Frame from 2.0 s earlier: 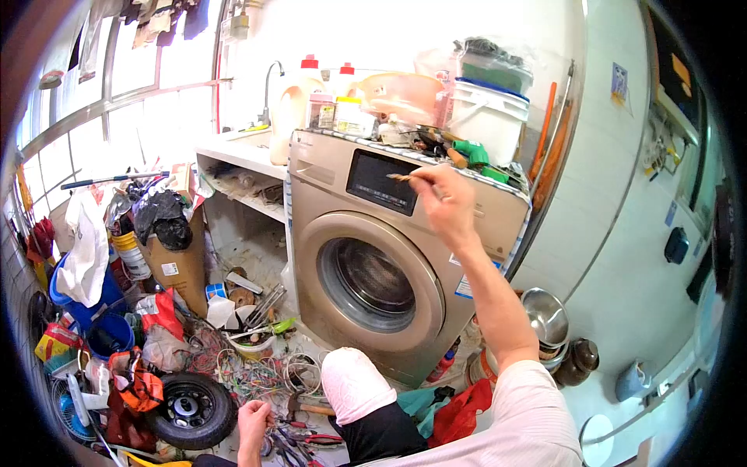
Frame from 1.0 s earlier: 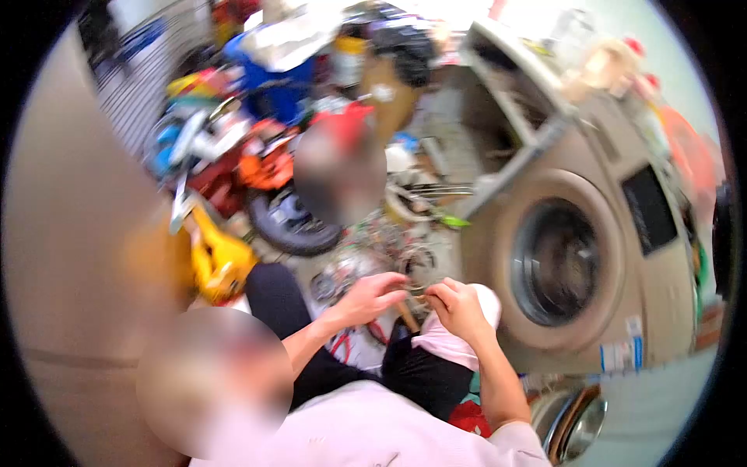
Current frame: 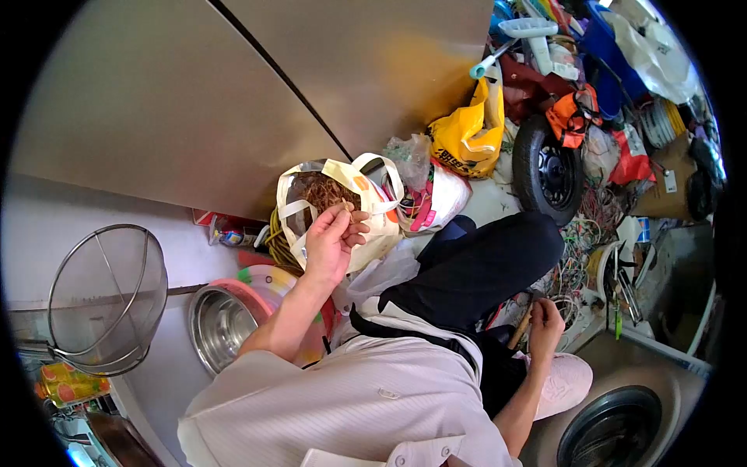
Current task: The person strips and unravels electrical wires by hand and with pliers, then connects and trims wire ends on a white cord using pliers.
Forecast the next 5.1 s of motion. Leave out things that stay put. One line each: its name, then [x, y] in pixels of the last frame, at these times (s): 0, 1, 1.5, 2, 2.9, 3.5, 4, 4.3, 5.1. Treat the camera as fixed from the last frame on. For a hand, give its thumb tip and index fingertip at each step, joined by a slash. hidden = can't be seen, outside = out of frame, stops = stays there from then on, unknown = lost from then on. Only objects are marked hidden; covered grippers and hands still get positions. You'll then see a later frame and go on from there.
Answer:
small twisted copper wire bundle: [348, 208] [336, 198] hidden hidden hidden hidden hidden hidden hidden
short black cable piece: hidden hidden hidden hidden hidden hidden [516, 237] [567, 275] [600, 284]
thin stripped wire strand: hidden hidden hidden hidden hidden hidden hidden [568, 280] [605, 281]
left hand: [344, 212]/[352, 206] [343, 197]/[345, 195] [365, 189]/[364, 181] [355, 187]/[354, 180] [507, 162]/[508, 156] [522, 235]/[512, 227] [525, 235]/[519, 230] [576, 265]/[571, 265] [605, 274]/[611, 273]
right hand: [539, 306]/[540, 302] [532, 311]/[533, 306] [529, 318]/[531, 316] [526, 328]/[529, 330] [622, 340]/[626, 338] [591, 324]/[594, 324] [588, 330]/[590, 329] [586, 311]/[589, 312] [601, 292]/[597, 290]

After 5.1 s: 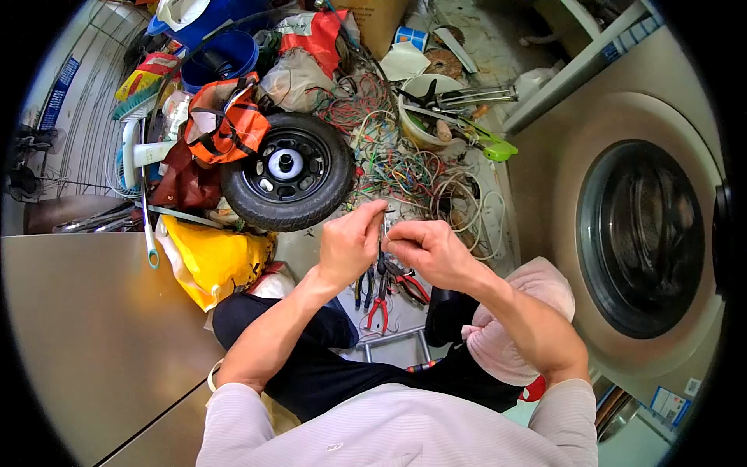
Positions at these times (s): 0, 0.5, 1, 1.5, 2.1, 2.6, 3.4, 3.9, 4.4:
short black cable piece: [384, 237] [428, 234] [396, 240] [376, 255] [391, 286] [381, 251] [378, 242] [371, 239] [358, 215]
thin stripped wire strand: [384, 224] [420, 214] [379, 207] [380, 228] [407, 229] [406, 229] [407, 232] [376, 233] [377, 215]
left hand: [378, 215]/[382, 201] [410, 225]/[418, 214] [398, 239]/[400, 227] [383, 266]/[389, 248] [394, 304]/[401, 296] [371, 250]/[388, 236] [361, 240]/[375, 233] [359, 239]/[367, 231] [337, 214]/[347, 207]
right hand: [392, 247]/[391, 244] [427, 193]/[415, 195] [404, 194]/[395, 199] [395, 212]/[383, 225] [414, 212]/[409, 227] [417, 201]/[407, 212] [409, 216]/[403, 228] [389, 247]/[392, 246] [394, 208]/[392, 210]

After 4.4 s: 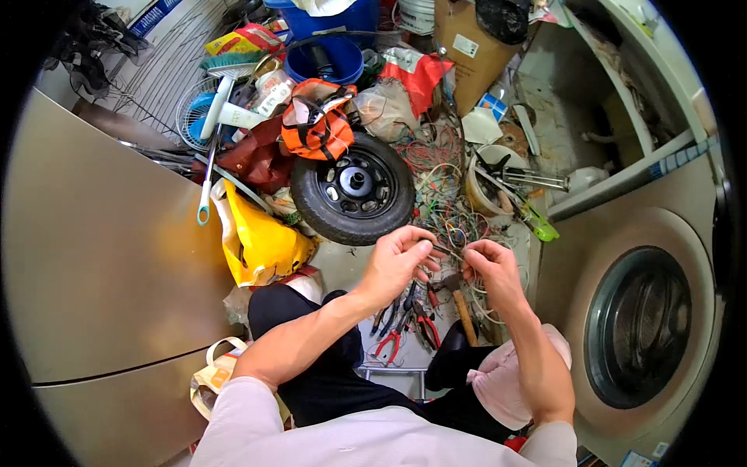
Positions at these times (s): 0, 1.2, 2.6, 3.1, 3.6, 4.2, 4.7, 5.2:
short black cable piece: [440, 249] [316, 151] hidden hidden hidden [455, 252] [456, 249] [457, 246]
thin stripped wire strand: [455, 253] [326, 105] [488, 230] [485, 240] [478, 243] [469, 247] [464, 250] [464, 256]
left hand: [429, 242]/[435, 239] [313, 147]/[319, 143] [480, 217]/[478, 237] [469, 226]/[471, 251] [451, 237]/[447, 274] [455, 255]/[460, 233] [454, 257]/[460, 249] [455, 255]/[459, 264]
right hand: [468, 253]/[464, 254] [327, 102]/[327, 106] [496, 236]/[495, 241] [490, 256]/[494, 261] [474, 275]/[475, 272] [482, 246]/[473, 256] [471, 254]/[463, 259] [470, 263]/[463, 254]

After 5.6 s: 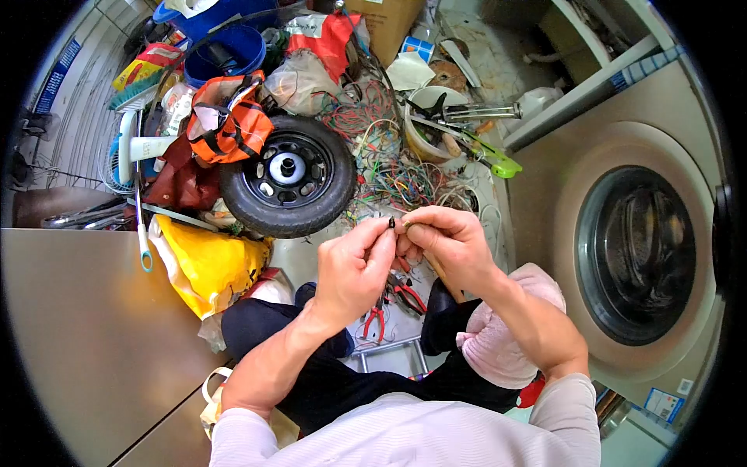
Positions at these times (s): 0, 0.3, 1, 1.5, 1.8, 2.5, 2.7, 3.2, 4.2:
short black cable piece: [391, 223] [379, 221] [345, 229] hidden hidden hidden hidden hidden hidden
thin stripped wire strand: [403, 226] [385, 222] [406, 212] [501, 159] [520, 179] [524, 179] [527, 181] [510, 174] hidden
tangle of multicolored wires: [398, 180] [398, 180] [398, 180] [398, 180] [398, 180] [404, 180] [398, 191] [395, 203] [430, 207]
left hand: [391, 234]/[399, 230] [371, 227]/[381, 208] [341, 236]/[342, 225] [354, 268]/[355, 263] [397, 228]/[392, 230] [403, 191]/[390, 180] [378, 197]/[380, 185] [382, 206]/[386, 199] [395, 207]/[400, 199]
right hand: [410, 232]/[398, 225] [395, 239]/[392, 223] [421, 212]/[414, 202] [518, 174]/[514, 162] [527, 187]/[526, 175] [530, 195]/[533, 179] [534, 196]/[536, 182] [522, 183]/[521, 172] [498, 166]/[491, 159]

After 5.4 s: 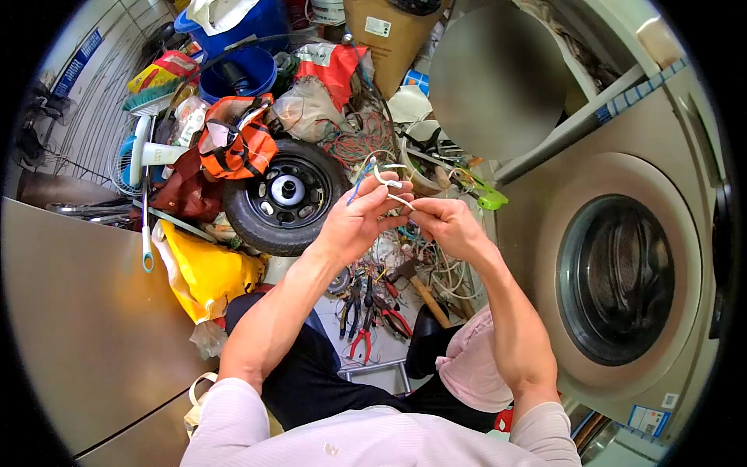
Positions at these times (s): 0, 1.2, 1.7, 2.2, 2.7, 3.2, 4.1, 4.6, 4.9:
white electrical cord: [389, 187] [371, 179] [351, 194] [363, 192] [393, 159] [427, 173] [389, 160] [373, 173] [357, 182]
left hand: [382, 189]/[396, 176] [316, 148]/[322, 150] [271, 146]/[273, 145] [264, 141]/[268, 139] [302, 154]/[312, 154] [405, 238]/[409, 235] [399, 248]/[403, 234] [407, 253]/[401, 244] [396, 248]/[390, 242]
right hand: [413, 213]/[408, 215] [413, 221]/[411, 226] [402, 237]/[395, 242] [407, 250]/[404, 254] [417, 238]/[416, 240] [422, 226]/[418, 223] [420, 212]/[415, 212] [410, 220]/[404, 219] [404, 230]/[409, 229]

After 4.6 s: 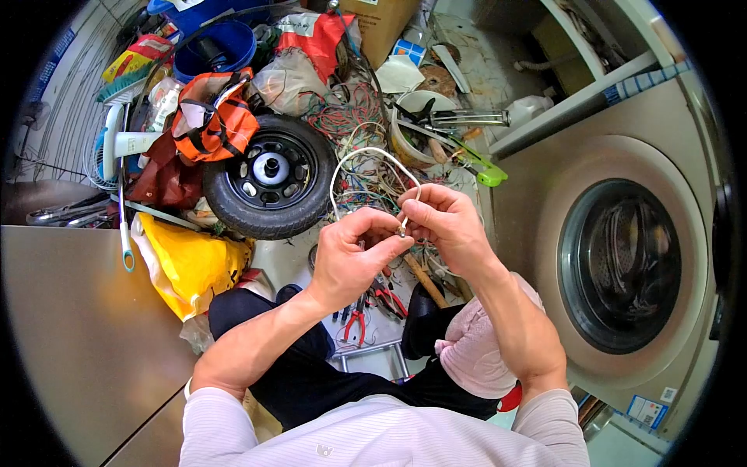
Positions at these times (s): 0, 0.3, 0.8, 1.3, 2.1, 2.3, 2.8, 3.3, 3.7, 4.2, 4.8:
white electrical cord: [366, 149] [348, 159] [329, 178] [322, 167] [349, 269] [307, 232] [308, 175] [346, 273] [308, 229] [305, 209] [302, 195]
left hand: [407, 240]/[401, 230] [394, 235]/[387, 228] [394, 236]/[389, 224] [390, 225]/[393, 215] [386, 224]/[389, 227] [385, 226]/[388, 230] [385, 225]/[387, 223] [384, 225]/[389, 226] [385, 229]/[388, 232] [385, 239]/[382, 238] [384, 232]/[381, 226]
right hand: [410, 203]/[403, 200] [402, 213]/[407, 212] [406, 222]/[405, 221] [405, 220]/[403, 224] [403, 230]/[405, 224] [398, 228]/[400, 225] [400, 229]/[397, 230] [402, 223]/[401, 228] [400, 219]/[399, 235] [397, 237]/[398, 226] [393, 217]/[389, 237]

